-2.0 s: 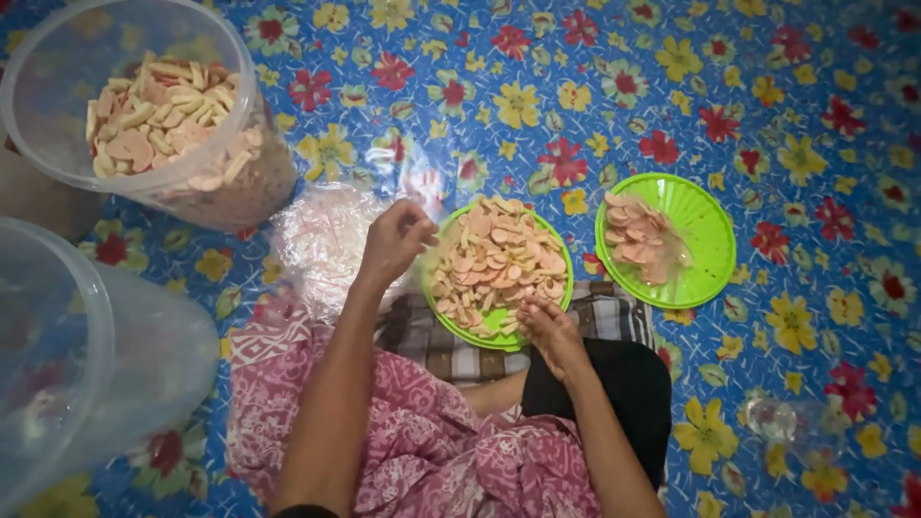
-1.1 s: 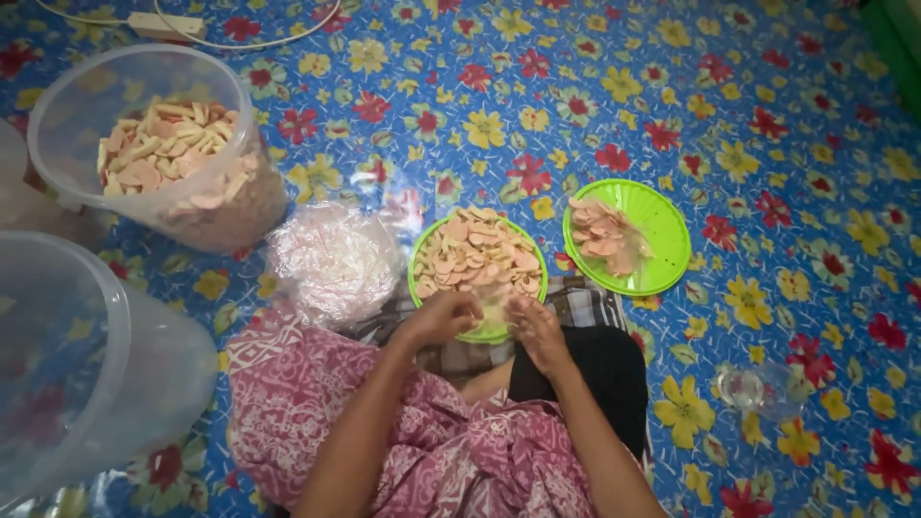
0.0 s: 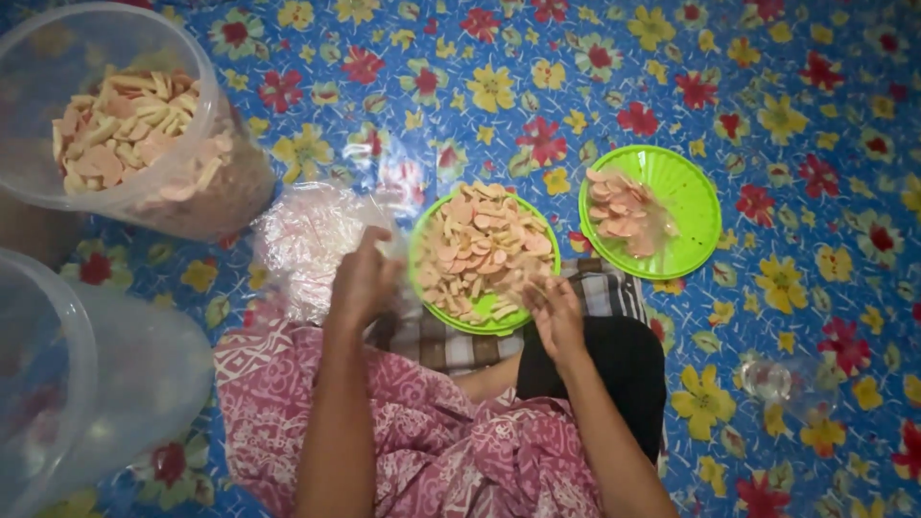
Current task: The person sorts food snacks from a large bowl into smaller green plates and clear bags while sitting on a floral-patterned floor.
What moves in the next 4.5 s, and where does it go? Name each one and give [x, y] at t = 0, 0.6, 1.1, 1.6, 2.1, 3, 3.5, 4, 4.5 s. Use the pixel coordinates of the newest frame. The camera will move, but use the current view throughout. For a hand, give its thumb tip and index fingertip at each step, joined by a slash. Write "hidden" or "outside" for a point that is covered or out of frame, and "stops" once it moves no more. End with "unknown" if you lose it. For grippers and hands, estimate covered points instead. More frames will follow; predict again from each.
small clear plastic bag: [404, 273] [480, 304] [478, 305] [485, 306] [489, 307] [495, 304] [495, 301] [463, 293] [459, 293]
left hand: [405, 269]/[397, 244] [481, 316]/[476, 256] [465, 292]/[469, 260] [466, 294]/[461, 265] [498, 309]/[492, 303] [481, 306]/[491, 289] [501, 313]/[502, 288] [465, 283]/[458, 266] [454, 285]/[448, 267]
right hand: [547, 281]/[548, 283] [499, 308]/[496, 304] [494, 318]/[494, 309] [509, 306]/[508, 299] [497, 314]/[500, 307] [517, 307]/[511, 304] [510, 313]/[503, 301] [515, 309]/[508, 296] [505, 288]/[506, 276]

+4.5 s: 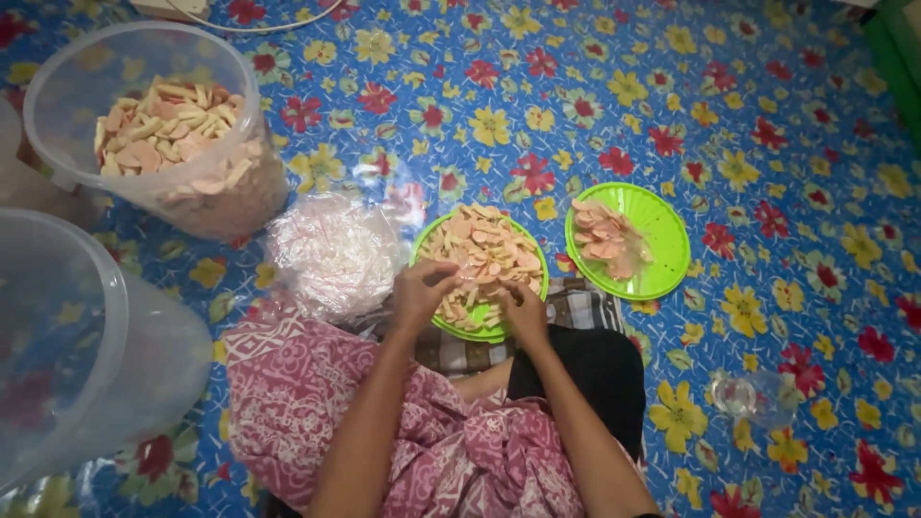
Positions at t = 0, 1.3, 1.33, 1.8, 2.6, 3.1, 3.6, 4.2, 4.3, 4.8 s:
small clear plastic bag: [463, 292] [482, 300] [481, 300] [491, 303] [488, 309] [486, 294] [486, 289] [489, 299] [489, 302] [492, 306]
left hand: [459, 284]/[454, 267] [469, 299]/[474, 281] [469, 299]/[474, 281] [473, 309]/[476, 291] [484, 324]/[491, 297] [481, 296]/[485, 271] [485, 290]/[487, 263] [479, 302]/[483, 275] [480, 303]/[483, 276] [481, 316]/[488, 290]
right hand: [501, 295]/[503, 285] [502, 295]/[510, 283] [503, 296]/[511, 285] [511, 294]/[515, 287] [498, 310]/[506, 293] [523, 293]/[523, 284] [506, 309]/[510, 290] [513, 297]/[516, 289] [511, 296]/[516, 287] [509, 305]/[513, 295]

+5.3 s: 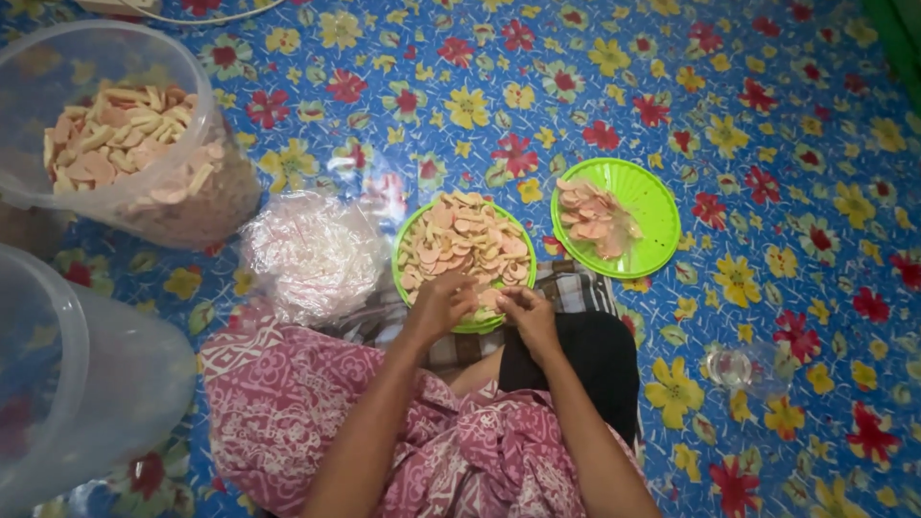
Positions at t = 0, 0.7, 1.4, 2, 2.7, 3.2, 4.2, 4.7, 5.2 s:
small clear plastic bag: [485, 301] [486, 305] [483, 303] [476, 310] [477, 311] [477, 307] [590, 204] stops
left hand: [476, 309]/[477, 282] [486, 309]/[490, 283] [487, 299]/[489, 266] [472, 307]/[474, 300] [481, 302]/[481, 289] [478, 288]/[478, 288] [464, 280]/[468, 266] [352, 245]/[356, 230] [321, 237]/[321, 224]
right hand: [499, 300]/[503, 292] [498, 299]/[503, 288] [495, 302]/[502, 284] [487, 324]/[487, 300] [487, 308]/[486, 302] [491, 299]/[492, 295] [555, 269]/[560, 259] [504, 304]/[506, 290] [496, 304]/[499, 292]

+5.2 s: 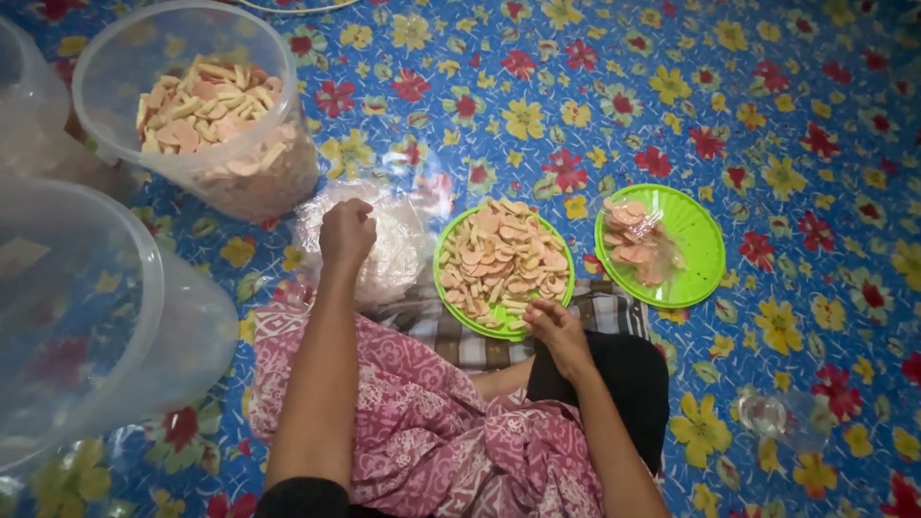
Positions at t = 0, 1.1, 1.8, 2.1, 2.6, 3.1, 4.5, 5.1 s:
small clear plastic bag: hidden [374, 217] [430, 228] [474, 278] [500, 282] [516, 299] [518, 309] [524, 306]
left hand: [368, 224]/[369, 212] [375, 201]/[368, 200] [438, 222]/[418, 196] [484, 269]/[462, 243] [485, 272]/[473, 250] [514, 298]/[521, 288] [498, 319]/[512, 295] [530, 323]/[531, 288]
right hand: [530, 312]/[533, 300] [524, 309]/[524, 297] [502, 308]/[504, 290] [493, 301]/[494, 292] [523, 309]/[526, 292] [528, 301]/[527, 301] [538, 326]/[528, 316] [539, 321]/[534, 310]

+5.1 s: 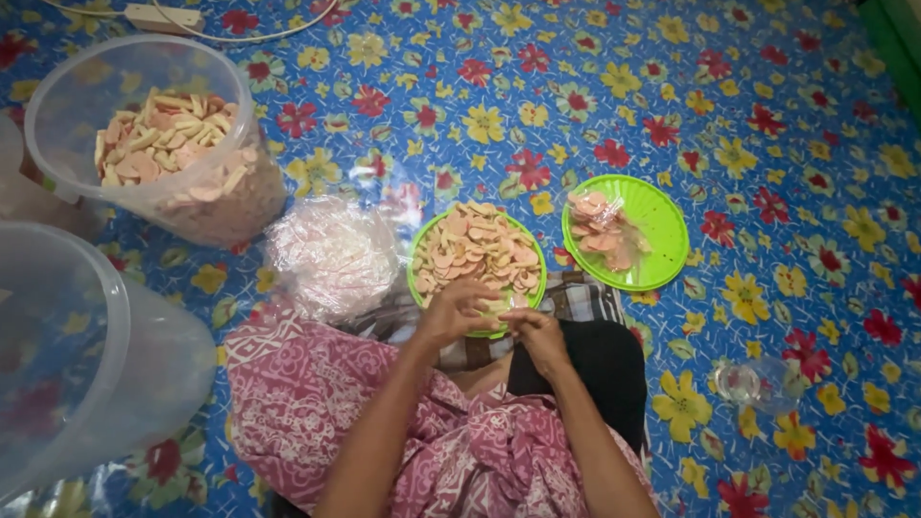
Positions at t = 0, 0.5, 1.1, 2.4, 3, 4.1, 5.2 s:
small clear plastic bag: [495, 311] [495, 303] [479, 298] [492, 309] [493, 302] [482, 297] [492, 305]
left hand: [500, 327]/[498, 292] [492, 309]/[495, 296] [483, 294]/[481, 283] [484, 318]/[485, 302] [488, 311]/[496, 290] [480, 299]/[484, 282] [479, 311]/[487, 290]
right hand: [513, 324]/[507, 314] [504, 316]/[497, 304] [515, 319]/[515, 310] [506, 317]/[503, 310] stops

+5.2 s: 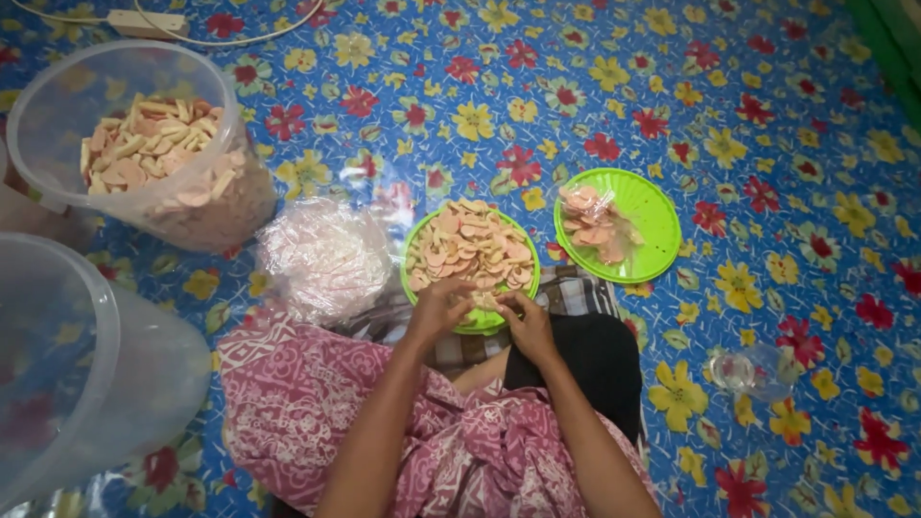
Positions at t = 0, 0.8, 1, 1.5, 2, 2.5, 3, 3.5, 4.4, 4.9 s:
small clear plastic bag: [485, 302] [487, 295] [486, 294] [488, 297] [487, 302] [490, 304] [489, 293] [466, 291] [481, 293] [482, 297]
left hand: [472, 308]/[479, 288] [483, 300]/[478, 258] [483, 303]/[482, 267] [484, 300]/[484, 269] [472, 300]/[477, 264] [487, 313]/[490, 298] [476, 294]/[480, 280] [467, 277]/[469, 266] [476, 296]/[478, 277] [479, 307]/[475, 269]

